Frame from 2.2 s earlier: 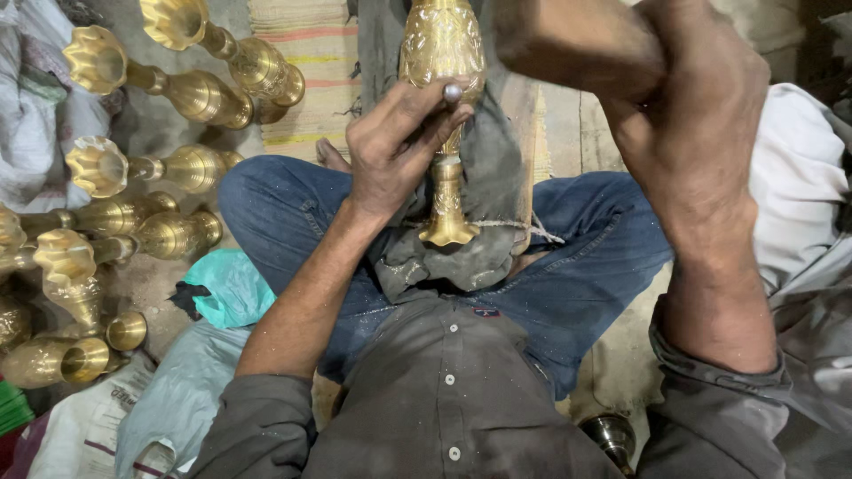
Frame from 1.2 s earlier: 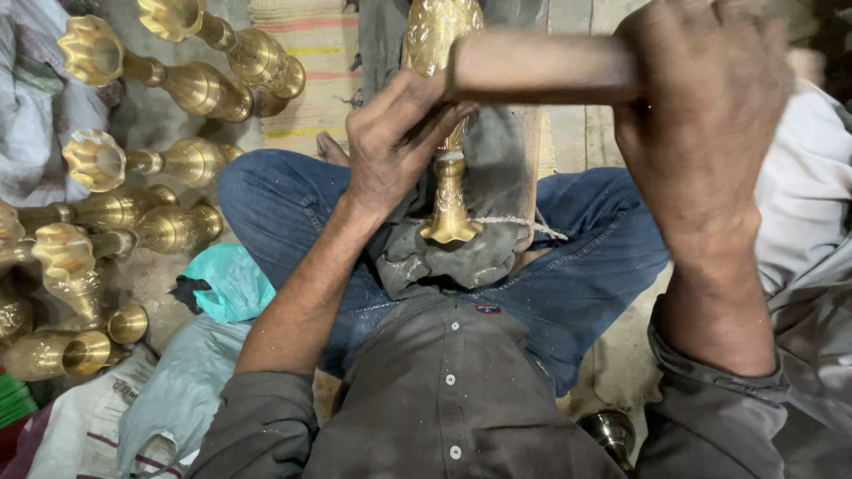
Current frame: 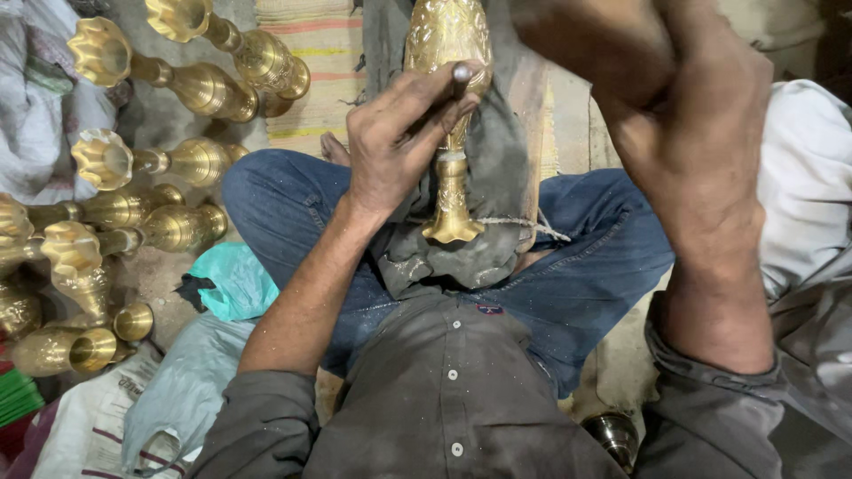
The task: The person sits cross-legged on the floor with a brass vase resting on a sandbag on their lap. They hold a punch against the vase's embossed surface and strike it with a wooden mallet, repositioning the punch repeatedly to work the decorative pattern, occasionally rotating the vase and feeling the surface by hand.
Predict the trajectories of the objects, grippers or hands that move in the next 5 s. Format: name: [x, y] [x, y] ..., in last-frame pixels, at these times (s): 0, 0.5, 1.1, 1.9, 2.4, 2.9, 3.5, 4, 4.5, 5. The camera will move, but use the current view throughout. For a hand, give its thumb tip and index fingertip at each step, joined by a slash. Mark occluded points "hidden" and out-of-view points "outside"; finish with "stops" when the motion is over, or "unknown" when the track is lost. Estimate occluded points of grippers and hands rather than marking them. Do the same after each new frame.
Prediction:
wooden mallet: [612, 43] [610, 71] [597, 73] [593, 46] [601, 72] [594, 63] [599, 72] [609, 53] [626, 56] [648, 38]
metal punch: [458, 82] [449, 99] [445, 84] [459, 83] [450, 97] [461, 84] [457, 93] [462, 84] [458, 93] [469, 68]
left hand: [463, 111]/[455, 74] [468, 114]/[462, 78] [456, 117]/[453, 76] [465, 117]/[461, 76] [462, 115]/[459, 79] [464, 117]/[460, 74] [463, 117]/[462, 71] [463, 114]/[461, 65] [464, 122]/[468, 78] [475, 105]/[464, 57]
right hand: [656, 80]/[652, 72] [647, 99]/[646, 73] [637, 106]/[642, 81] [641, 99]/[641, 59] [628, 88]/[635, 61] [634, 102]/[639, 65] [632, 91]/[640, 60] [626, 91]/[643, 56] [645, 109]/[646, 77] [642, 87]/[657, 31]

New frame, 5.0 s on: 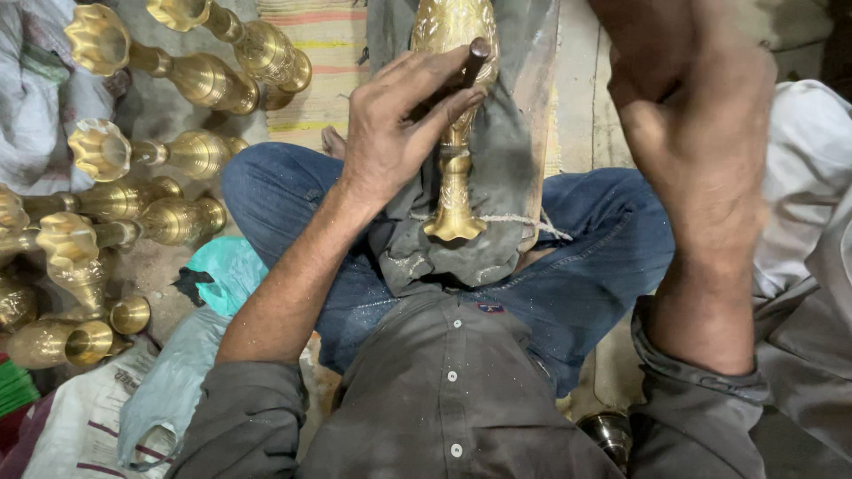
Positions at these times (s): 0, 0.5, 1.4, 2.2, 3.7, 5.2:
wooden mallet: [655, 37] [606, 62] [611, 56] [617, 70] [622, 82] [632, 86]
metal punch: [473, 64] [458, 89] [444, 75] [456, 97] [477, 84] [461, 74]
left hand: [478, 102]/[468, 53] [464, 116]/[464, 78] [460, 101]/[458, 64] [477, 112]/[476, 83] [477, 112]/[489, 66] [469, 111]/[479, 68]
right hand: [647, 87]/[664, 30] [643, 97]/[651, 70] [653, 94]/[662, 66] [659, 91]/[654, 69] [656, 114]/[661, 77] [668, 121]/[672, 83]

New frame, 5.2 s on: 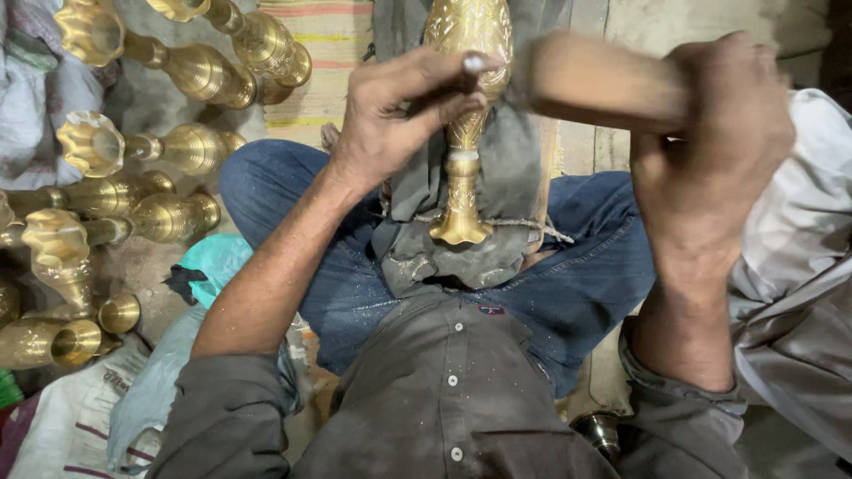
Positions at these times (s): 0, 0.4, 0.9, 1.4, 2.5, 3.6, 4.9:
wooden mallet: [639, 90] [698, 65] [644, 66] [623, 91] [591, 74] [610, 74] [594, 7]
metal punch: [467, 73] [502, 87] [475, 73] [464, 104] [512, 69] [499, 70] [508, 71]
left hand: [475, 111]/[486, 68] [491, 116]/[505, 70] [478, 106]/[486, 55] [478, 118]/[484, 80] [498, 99]/[508, 55] [488, 104]/[499, 54] [513, 100]/[529, 46]
right hand: [674, 126]/[680, 88] [635, 97]/[701, 52] [663, 115]/[685, 83] [652, 106]/[667, 79] [594, 115]/[620, 97] [593, 99]/[625, 91] [565, 12]/outside

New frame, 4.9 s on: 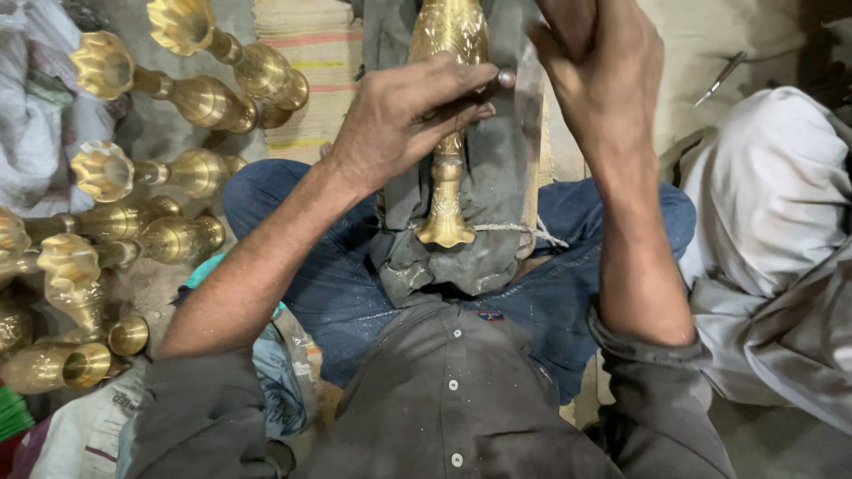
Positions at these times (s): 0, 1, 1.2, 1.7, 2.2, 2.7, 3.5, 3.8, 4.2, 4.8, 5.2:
wooden mallet: [570, 20] [672, 60] [650, 71] [641, 72] [597, 90] [618, 76] [596, 100] [613, 90] [601, 107] [677, 74] [629, 104]
metal punch: [493, 84] [491, 81] [490, 82] [491, 78] [478, 96] [489, 92] [480, 106] [489, 105] [478, 113] [491, 113] [487, 120]
left hand: [499, 111]/[511, 59] [488, 119]/[493, 69] [488, 117]/[491, 66] [490, 116]/[491, 65] [483, 124]/[488, 75] [486, 127]/[491, 81] [480, 137]/[493, 86] [479, 140]/[492, 89] [479, 143]/[493, 92] [478, 146]/[493, 103] [472, 149]/[487, 106]
right hand: [543, 26]/outside [619, 92]/[654, 56] [622, 99]/[648, 72] [627, 99]/[633, 87] [619, 103]/[639, 85] [637, 102]/[644, 78] [624, 120]/[635, 91] [636, 120]/[648, 101] [619, 120]/[647, 88] [619, 124]/[645, 83] [618, 126]/[642, 98]

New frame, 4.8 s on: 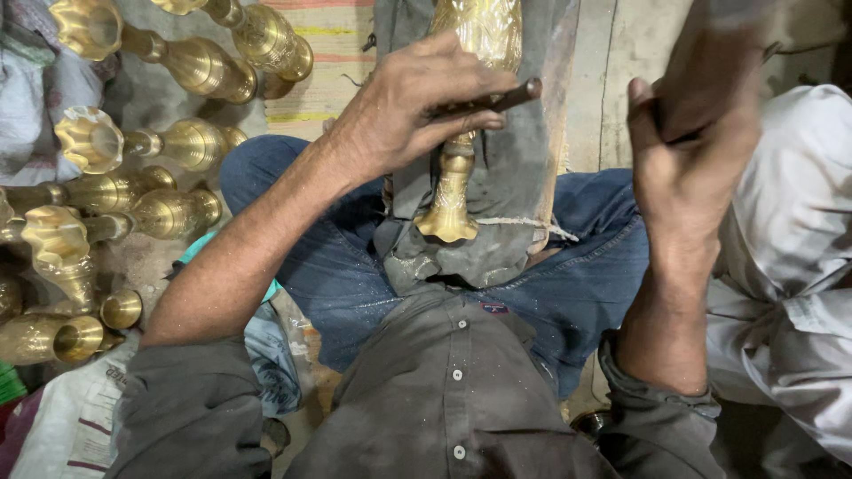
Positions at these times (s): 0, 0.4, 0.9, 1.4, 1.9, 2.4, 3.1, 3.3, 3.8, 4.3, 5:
wooden mallet: [712, 67] [656, 96] [745, 81] [736, 93] outside [567, 13] [568, 6] outside outside outside outside
metal punch: [509, 97] [503, 105] [507, 106] [501, 116] [346, 90] [451, 75] [442, 94] [448, 73] [446, 83] [447, 59] [449, 64]
left hand: [492, 132]/[512, 86] [485, 135]/[505, 90] [487, 136]/[506, 97] [483, 143]/[505, 103] [377, 95]/[365, 67] [475, 97]/[461, 58] [479, 95]/[468, 70] [477, 93]/[465, 65] [476, 91]/[457, 64] [473, 92]/[458, 57] [476, 97]/[460, 66]
right hand: [643, 117]/[677, 75] [641, 119]/[670, 91] [648, 119]/[671, 99] [644, 105]/[688, 79] [490, 81]/outside [494, 81]/outside outside outside outside outside [650, 18]/[673, 4]

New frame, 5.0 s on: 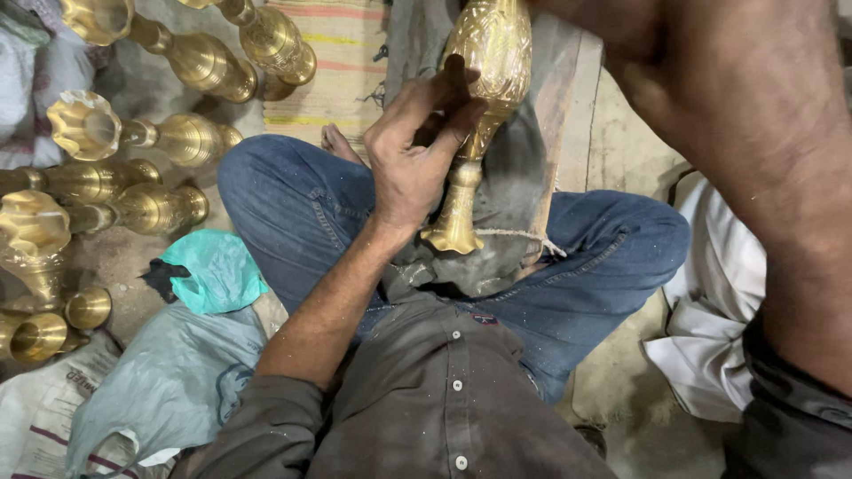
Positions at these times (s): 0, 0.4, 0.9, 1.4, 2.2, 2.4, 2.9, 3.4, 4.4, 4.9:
wooden mallet: [612, 19] [599, 31] [562, 43] [564, 56] [559, 56] [553, 56] [569, 42] [558, 54] [564, 64] [553, 98]
metal punch: [453, 80] [459, 100] [453, 102] [451, 113] [451, 114] [442, 118] [454, 92] [453, 110] [457, 120] [433, 150]
left hand: [476, 114]/[462, 82] [483, 125]/[468, 96] [471, 127]/[462, 100] [478, 125]/[462, 105] [470, 130]/[457, 110] [468, 127]/[455, 104] [472, 126]/[457, 97] [470, 134]/[458, 110] stops
right hand: [643, 53]/[664, 42] [646, 46]/[647, 28] [647, 61]/[649, 38] [634, 69]/[660, 63] [631, 69]/[661, 59] [629, 72]/[661, 61] [621, 69]/[648, 60] [626, 80]/[652, 59] [639, 110]/[656, 80] [641, 114]/[653, 82]

